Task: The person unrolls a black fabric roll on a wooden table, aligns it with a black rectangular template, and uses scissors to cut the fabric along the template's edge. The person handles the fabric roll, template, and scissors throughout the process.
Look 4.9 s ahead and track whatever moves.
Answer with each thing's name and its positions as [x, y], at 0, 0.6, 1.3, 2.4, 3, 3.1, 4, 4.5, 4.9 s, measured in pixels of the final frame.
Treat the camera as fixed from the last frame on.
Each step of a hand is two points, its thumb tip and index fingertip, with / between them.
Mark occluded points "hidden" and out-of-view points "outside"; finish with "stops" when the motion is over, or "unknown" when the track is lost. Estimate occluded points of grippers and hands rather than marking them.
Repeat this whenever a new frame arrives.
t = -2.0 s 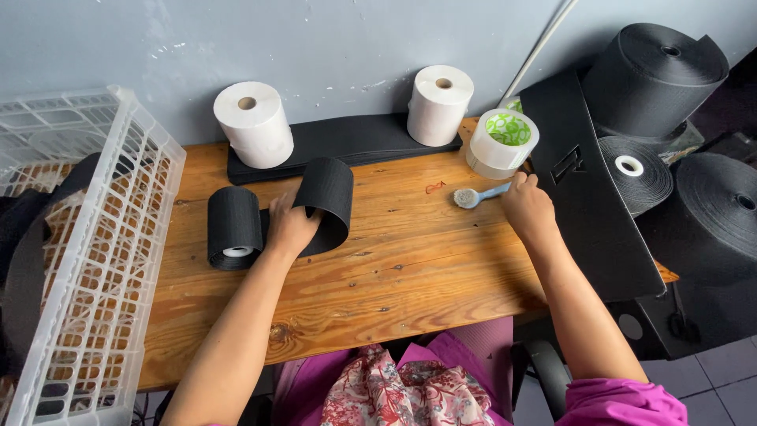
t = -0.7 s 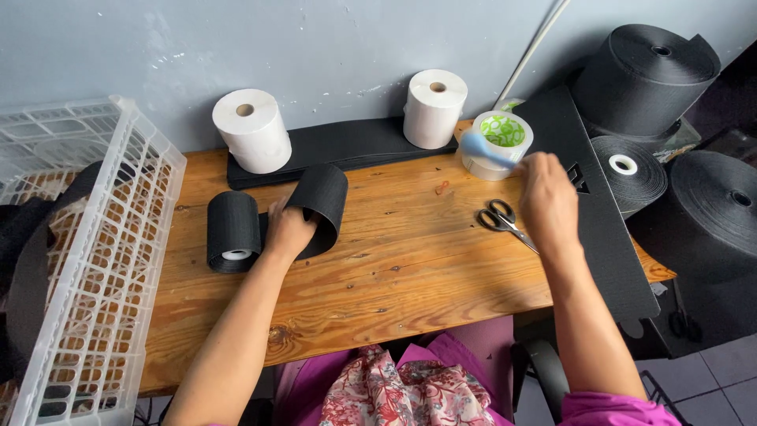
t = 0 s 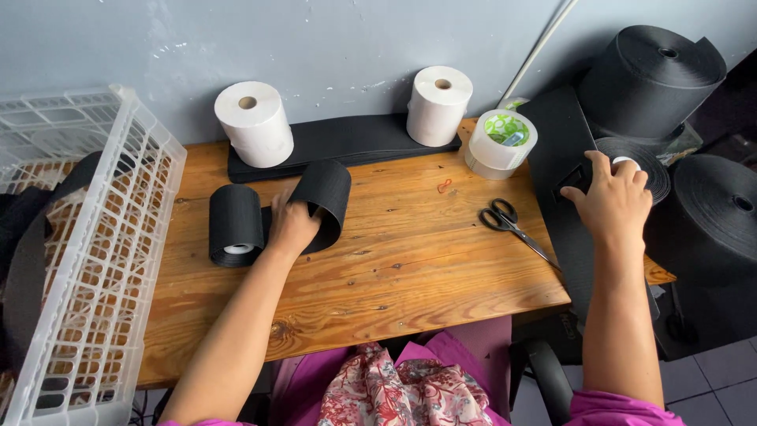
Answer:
black fabric roll with loose end: [238, 225] [252, 220] stops
black template with logo cutout: [571, 195] [562, 199] [568, 197] [568, 197] [568, 197] [568, 197] [562, 193] [566, 124] [248, 140]
clear tape roll with green core: [504, 136] [504, 136] [508, 112] [353, 128] stops
left hand: [319, 209]/[311, 186] [350, 224]/[347, 188] [348, 222]/[360, 206] [342, 228]/[356, 220] [348, 226]/[364, 224] [358, 230]/[362, 228] [375, 243]/[386, 223] [374, 241]/[386, 220] [377, 240]/[370, 221]
right hand: [563, 193]/[592, 155] [564, 167]/[585, 131] [496, 151]/[505, 123] [411, 66]/[396, 47] [448, 126]/[435, 119] [399, 148]/[386, 139] [561, 163]/[583, 122] [593, 142]/[607, 127] [344, 126]/[337, 86]

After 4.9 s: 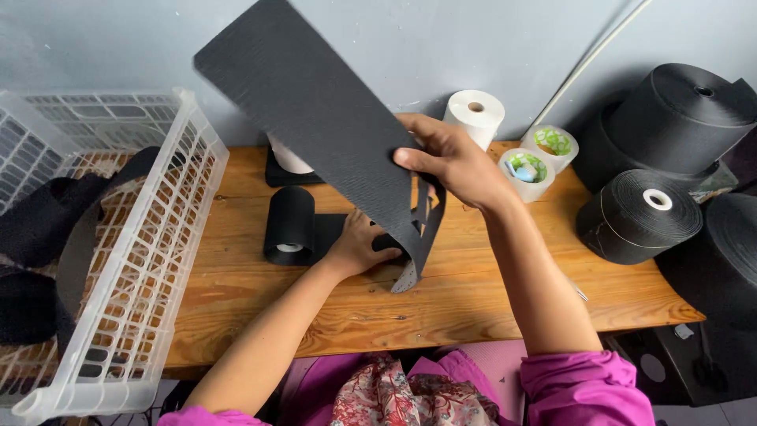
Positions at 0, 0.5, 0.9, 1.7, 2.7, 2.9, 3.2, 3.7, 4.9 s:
black fabric roll with loose end: [290, 225] [295, 228] [307, 255] stops
black template with logo cutout: [343, 136] [367, 175] [376, 210] [359, 205] [356, 205] [357, 206] [350, 206] [361, 210] [346, 207]
left hand: [405, 251]/[398, 232] [402, 287]/[411, 239] [388, 218]/[398, 230] [351, 208]/[362, 199] [348, 208]/[361, 200] [352, 209]/[363, 199] [345, 211]/[356, 201] [355, 217]/[368, 204] [352, 221]/[356, 206]
right hand: [393, 137]/[389, 100] [342, 156]/[331, 125] [357, 181]/[355, 145] [497, 204]/[497, 197] [517, 216]/[523, 212] [515, 212]/[523, 212] [539, 206]/[543, 202] [549, 169]/[548, 164] [478, 203]/[464, 187]

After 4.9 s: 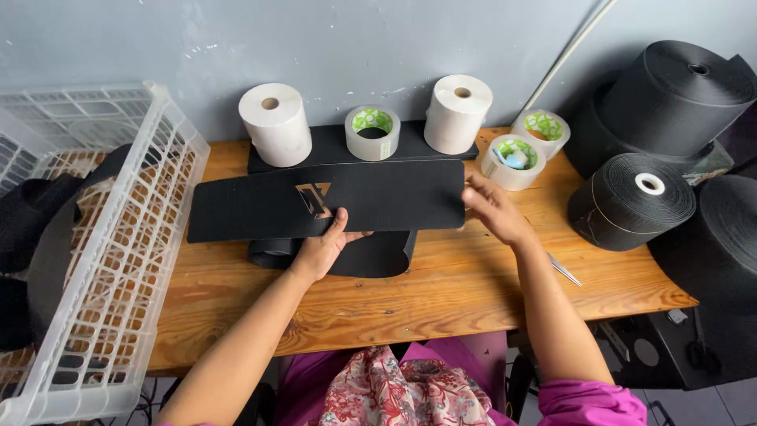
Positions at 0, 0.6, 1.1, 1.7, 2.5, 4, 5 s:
black fabric roll with loose end: [272, 252] [267, 250] [274, 251] [234, 224] [206, 229] [215, 223] [216, 224]
black template with logo cutout: [325, 200] [312, 196] [312, 204] [329, 226] [358, 224] [364, 217] [365, 218]
left hand: [337, 214]/[341, 198] [323, 198]/[326, 185] [332, 209]/[332, 193] [290, 259]/[282, 246] [227, 254]/[259, 214] [277, 215]/[272, 209] [278, 216]/[269, 210]
right hand: [463, 192]/[449, 176] [425, 224]/[419, 212] [441, 194]/[437, 199] [443, 214]/[449, 217] [475, 209]/[478, 200] [466, 194]/[471, 183] [478, 187]/[476, 183]

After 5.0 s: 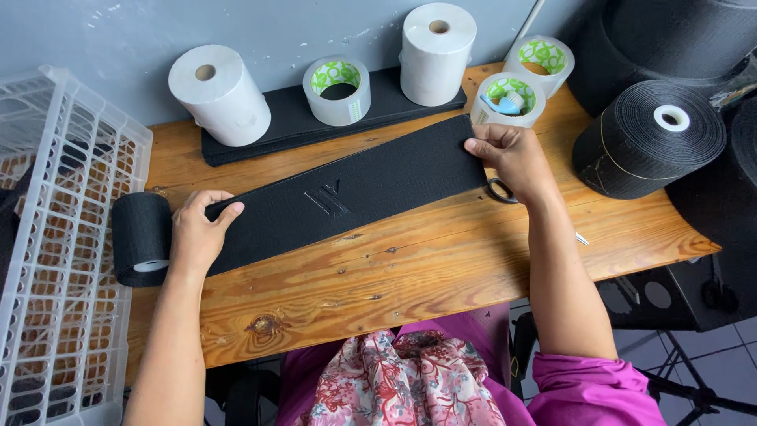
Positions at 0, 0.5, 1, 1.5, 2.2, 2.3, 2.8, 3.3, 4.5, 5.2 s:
black fabric roll with loose end: [142, 238] [143, 239] [142, 239] [142, 239] [142, 238] [142, 238] [141, 239] [140, 238] [176, 233] [182, 258]
black template with logo cutout: [336, 195] [336, 196] [336, 197] [336, 197] [336, 198] [336, 198] [335, 199] [334, 198] [384, 191] [410, 196]
left hand: [239, 203]/[229, 198] [241, 204]/[230, 199] [239, 203]/[230, 198] [240, 204]/[230, 200] [238, 203]/[229, 198] [238, 203]/[229, 197] [237, 203]/[230, 198] [236, 201]/[229, 197] [278, 206]/[276, 198] [273, 236]/[261, 230]
right hand: [461, 144]/[459, 140] [457, 145]/[458, 140] [460, 147]/[464, 147] [468, 146]/[469, 147] [465, 151]/[466, 149] [462, 152]/[463, 148] [465, 157]/[466, 150] [466, 159]/[468, 149] [513, 135]/[513, 125] [536, 132]/[538, 123]

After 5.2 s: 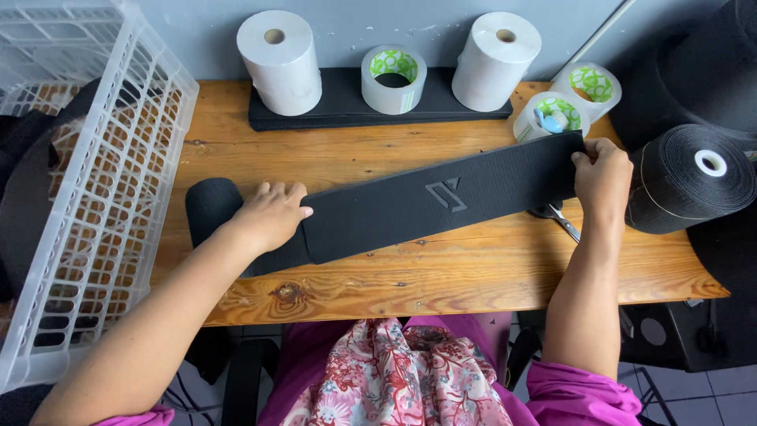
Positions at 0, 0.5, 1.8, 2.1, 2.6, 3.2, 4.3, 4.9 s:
black fabric roll with loose end: [215, 215] [226, 254] [228, 244] [238, 241] [235, 238] [252, 229] [247, 209] [248, 201]
black template with logo cutout: [446, 195] [456, 205] [452, 198] [461, 199] [457, 207] [467, 199] [460, 182] [460, 172]
clear tape roll with green core: [551, 120] [551, 120] [551, 120] [551, 120] [544, 121] [543, 115] [542, 100] [540, 91]
left hand: [307, 209]/[295, 202] [318, 227]/[302, 238] [312, 224]/[313, 217] [323, 224]/[323, 213] [319, 224]/[325, 222] [332, 214]/[339, 212] [327, 196]/[336, 192] [330, 187]/[339, 183]
right hand: [577, 156]/[580, 147] [583, 156]/[586, 145] [585, 151]/[589, 134] [591, 157]/[604, 141] [585, 169]/[571, 150] [595, 159]/[571, 140] [582, 137]/[554, 125] [576, 131]/[551, 119]

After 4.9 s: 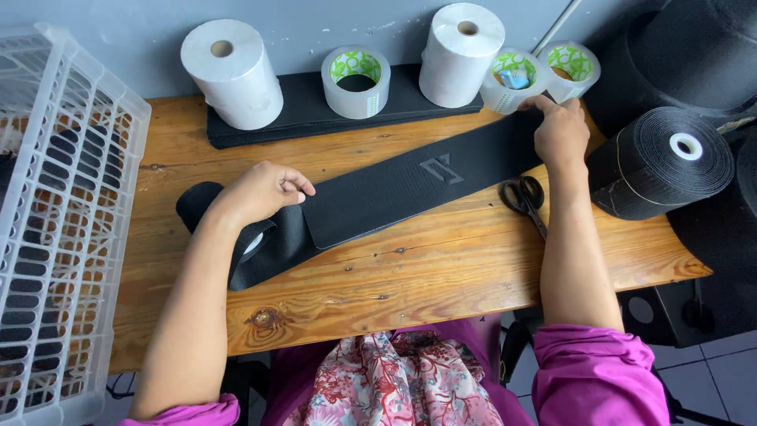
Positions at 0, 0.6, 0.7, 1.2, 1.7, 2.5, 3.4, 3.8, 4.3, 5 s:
black fabric roll with loose end: [218, 222] [218, 218] [222, 217] [236, 215] [235, 216] [235, 219] [181, 260] [195, 225] [197, 224] [200, 222]
left hand: [303, 199]/[312, 194] [303, 200]/[313, 191] [306, 197]/[316, 187] [316, 200]/[324, 190] [316, 200]/[325, 191] [309, 206]/[315, 193] [293, 212]/[287, 190] [304, 200]/[305, 200] [308, 195]/[311, 190] [316, 199]/[316, 194]
right hand: [552, 119]/[526, 108] [561, 128]/[556, 109] [560, 127]/[557, 112] [563, 122]/[553, 123] [459, 170]/[452, 148] [346, 278]/[337, 233] [343, 275]/[337, 232] [344, 276]/[339, 233] [344, 276]/[339, 232] [361, 258]/[359, 227]

